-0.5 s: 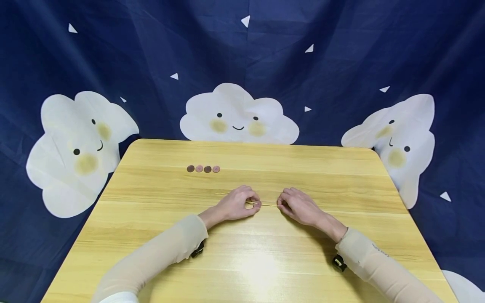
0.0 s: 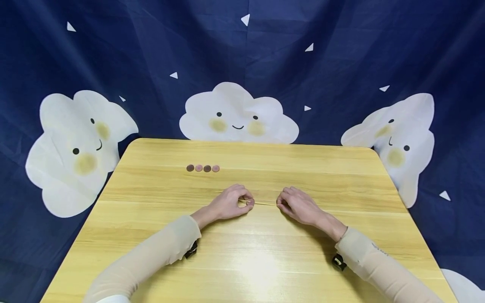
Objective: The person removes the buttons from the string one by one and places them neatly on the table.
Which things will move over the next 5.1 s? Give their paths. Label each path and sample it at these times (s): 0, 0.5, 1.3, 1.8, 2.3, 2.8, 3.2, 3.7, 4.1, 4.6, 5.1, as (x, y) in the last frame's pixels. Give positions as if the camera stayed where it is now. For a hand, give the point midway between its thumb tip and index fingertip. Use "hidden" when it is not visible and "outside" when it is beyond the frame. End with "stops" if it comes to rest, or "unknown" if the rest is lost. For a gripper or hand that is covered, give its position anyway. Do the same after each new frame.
pink button: (250, 202) (250, 202) (249, 201) (247, 201) (240, 198) (230, 198) (224, 197) (217, 196) (212, 194) (201, 192) (187, 183)
thin yellow string: (264, 204) (261, 203) (255, 201) (253, 202) (248, 201) (243, 200) (241, 200) stops
left hand: (251, 205) (250, 205) (250, 204) (247, 203) (240, 202) (231, 200) (224, 199) (218, 198) (212, 197) (201, 195) (187, 185)
right hand: (277, 206) (269, 205) (256, 204) (258, 205) stops

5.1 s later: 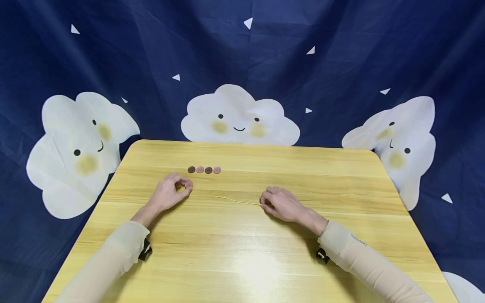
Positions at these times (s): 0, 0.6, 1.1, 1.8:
pink button: (189, 184) (184, 174) stops
left hand: (188, 187) (182, 176) (180, 171) (180, 170)

